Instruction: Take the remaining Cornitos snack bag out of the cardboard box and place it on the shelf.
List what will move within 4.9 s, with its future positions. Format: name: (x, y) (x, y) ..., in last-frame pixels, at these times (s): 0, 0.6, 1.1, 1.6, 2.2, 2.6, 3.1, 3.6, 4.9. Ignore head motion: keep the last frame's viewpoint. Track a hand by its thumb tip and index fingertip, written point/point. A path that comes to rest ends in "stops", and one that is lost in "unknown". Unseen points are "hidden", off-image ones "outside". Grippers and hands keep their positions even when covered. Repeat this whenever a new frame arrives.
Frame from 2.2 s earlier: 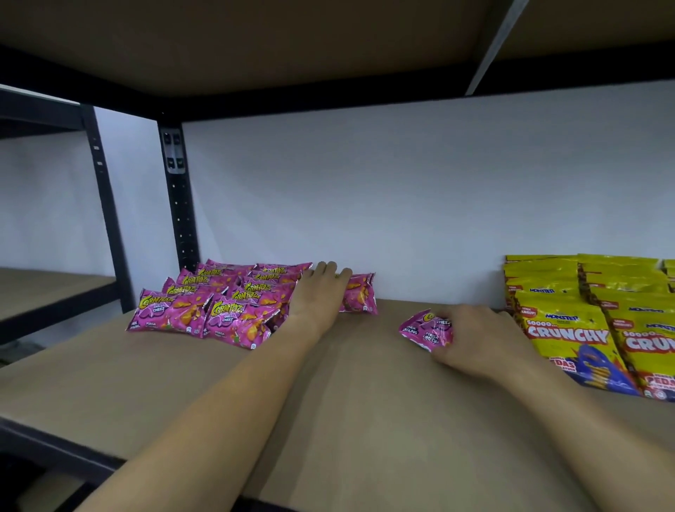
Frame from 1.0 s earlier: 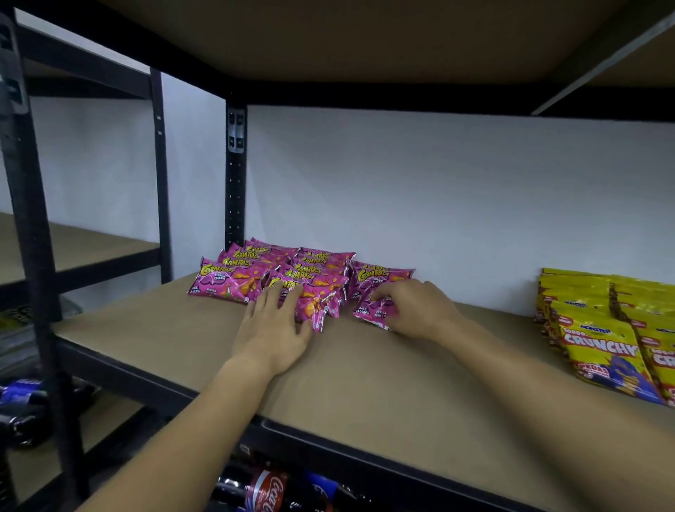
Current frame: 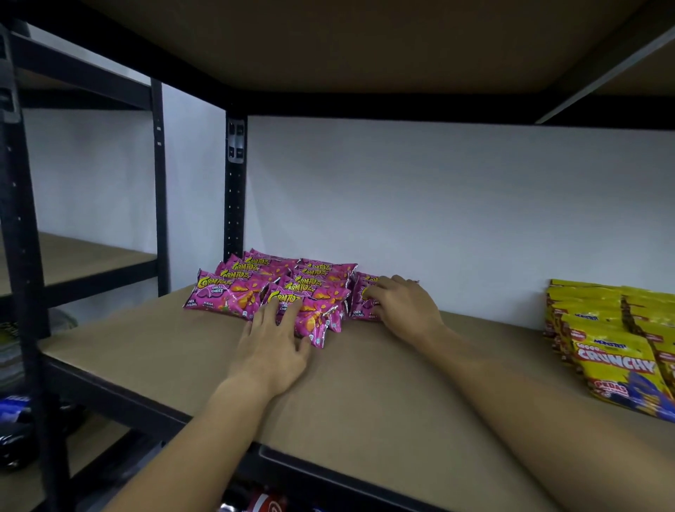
left hand: (305, 331)/(296, 293) (304, 329)/(296, 293) (295, 326)/(290, 300) outside outside outside outside outside outside
right hand: (377, 303)/(368, 294) (371, 307)/(363, 289) (347, 354)/(339, 334) outside outside outside outside outside outside

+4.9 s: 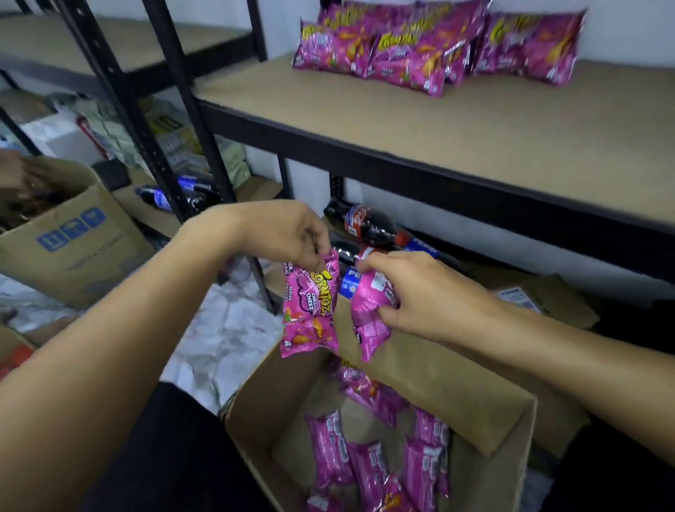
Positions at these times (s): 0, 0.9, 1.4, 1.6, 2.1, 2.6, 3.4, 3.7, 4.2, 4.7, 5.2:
pink Cornitos snack bag: (310, 304) (457, 77) (473, 95) (469, 96) (464, 96) (459, 89) (454, 83) (452, 84) (459, 83) (458, 79) (567, 46)
pink Cornitos snack bag: (372, 306) (603, 48) (599, 44) (563, 61) (647, 48) (613, 57) (570, 1) outside outside outside outside
left hand: (321, 268)/(323, 262) (417, 48)/(409, 69) (456, 71)/(453, 72) (453, 75)/(454, 71) (451, 69)/(453, 70) (433, 78)/(452, 77) (434, 67)/(449, 66) (432, 76)/(446, 71) (442, 74)/(451, 69) (429, 117)/(459, 71) (541, 82)/(573, 16)
right hand: (377, 311)/(355, 269) (603, 93)/(621, 27) (582, 50)/(544, 27) (539, 98)/(505, 68) (547, 53)/(573, 99) (552, 92)/(546, 96) (539, 36)/(540, 16) (526, 27)/(527, 6) (554, 22)/outside (587, 46)/(593, 28) (598, 43)/(591, 25)

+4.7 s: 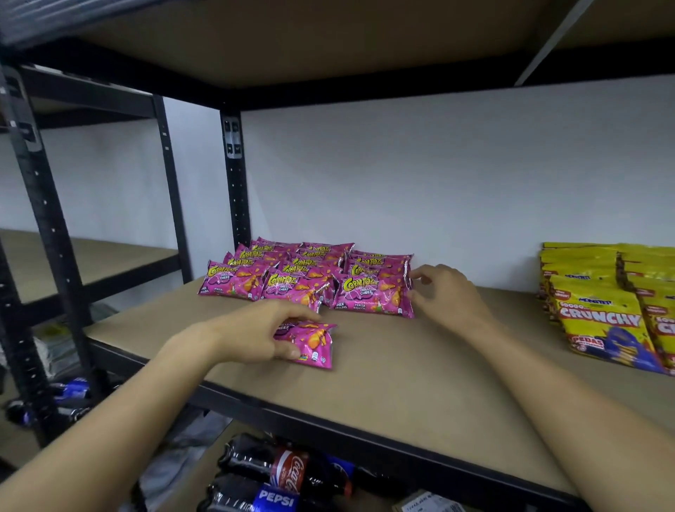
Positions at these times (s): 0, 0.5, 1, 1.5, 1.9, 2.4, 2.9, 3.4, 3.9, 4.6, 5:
pink Cornitos snack bag: (306, 342) (382, 308) (386, 307) (384, 302) (383, 301) (384, 300) (371, 301) (368, 300) (359, 313) stops
pink Cornitos snack bag: (373, 295) (396, 275) stops
left hand: (301, 353)/(322, 314) (383, 319)/(390, 279) (384, 317)/(383, 274) (383, 313)/(378, 279) (380, 312)/(375, 277) (381, 312)/(375, 275) (350, 299)/(350, 269) (344, 296)/(345, 266) (298, 303)/(303, 287) outside/(214, 491) outside
right hand: (408, 293)/(409, 279) (415, 290)/(408, 278) (411, 279)/(406, 276) (390, 300)/(397, 286) (399, 305)/(398, 286) (395, 300)/(400, 271) (387, 305)/(385, 279) (386, 304)/(386, 276) (351, 308)/(351, 291) outside outside

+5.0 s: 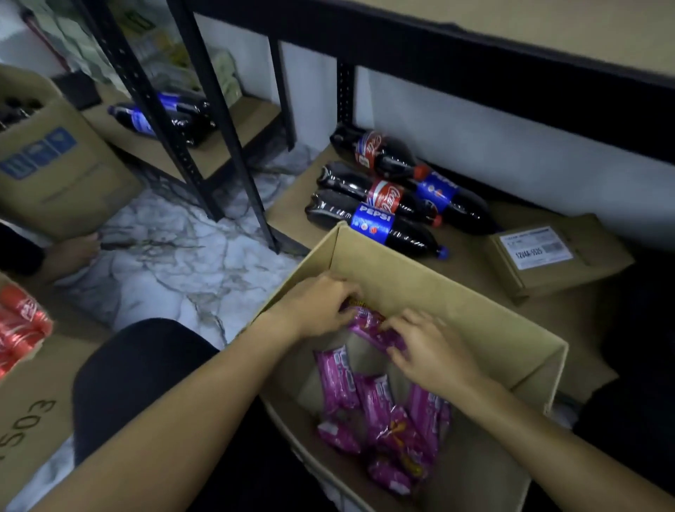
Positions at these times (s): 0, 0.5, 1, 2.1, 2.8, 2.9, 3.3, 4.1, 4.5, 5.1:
pink Cornitos snack bag: (337, 378) (337, 378) (344, 387) (352, 380) (345, 283) (335, 244) outside outside outside outside
pink Cornitos snack bag: (404, 438) (404, 438) (406, 443) (418, 399) (448, 306) (456, 275) outside outside outside outside
left hand: (355, 310)/(358, 299) (349, 369)/(359, 360) (331, 372)/(352, 363) (339, 372)/(346, 371) (323, 253)/(331, 249) (315, 219)/(325, 216) outside outside outside outside
right hand: (388, 349)/(382, 329) (394, 407)/(380, 396) (403, 411)/(398, 413) (405, 368)/(404, 375) (396, 256)/(400, 250) (393, 219)/(392, 215) outside outside outside outside

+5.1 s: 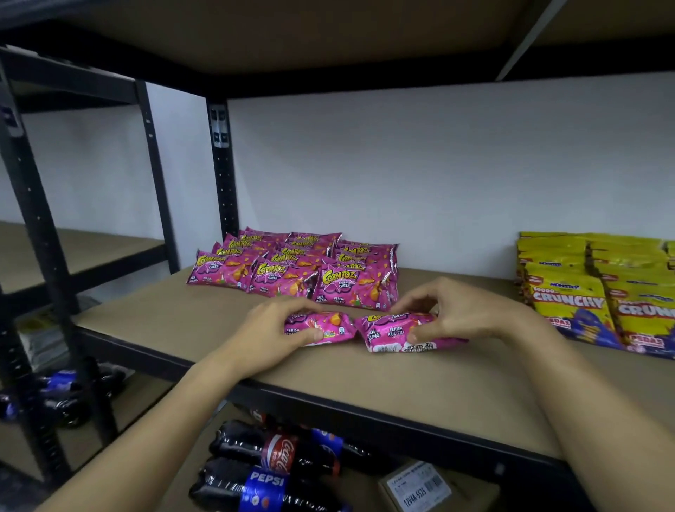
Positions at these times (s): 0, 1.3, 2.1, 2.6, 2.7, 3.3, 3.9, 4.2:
pink Cornitos snack bag: (322, 326) (369, 306) (372, 304) (379, 292) (389, 286) (462, 272) (447, 270) (448, 269)
pink Cornitos snack bag: (406, 331) (428, 258) (422, 260) (441, 250) stops
left hand: (326, 333)/(326, 309) (371, 315)/(370, 285) (373, 317)/(375, 287) (380, 304)/(377, 275) (388, 297)/(385, 266) (462, 274)/(464, 246) (438, 267)/(445, 245) (441, 268)/(445, 245)
right hand: (407, 337)/(389, 314) (436, 264)/(433, 244) (430, 264)/(434, 249) (447, 278)/(454, 256) (459, 293)/(466, 271) (484, 314)/(491, 302) stops

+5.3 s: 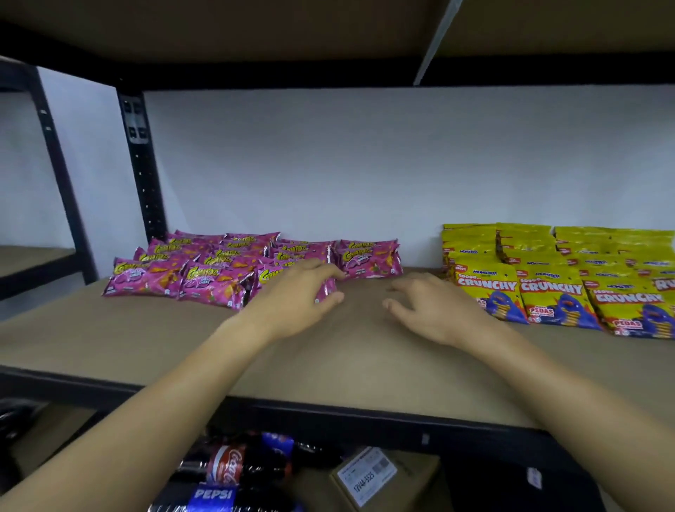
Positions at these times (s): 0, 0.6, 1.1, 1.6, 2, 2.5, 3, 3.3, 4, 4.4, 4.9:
pink Cornitos snack bag: hidden hidden outside outside outside outside outside outside (82, 396) (246, 324) (260, 339)
pink Cornitos snack bag: hidden hidden outside outside outside outside outside outside (166, 418) (318, 322) (322, 338)
left hand: (342, 293)/(342, 277) (151, 478)/(162, 472) outside outside outside outside outside outside (69, 332)/(92, 353) (224, 282)/(220, 301) (235, 303)/(251, 294)
right hand: (385, 300)/(389, 288) outside/(153, 484) outside outside outside outside outside outside (174, 333)/(167, 334) (306, 279)/(289, 288) (289, 307)/(307, 300)

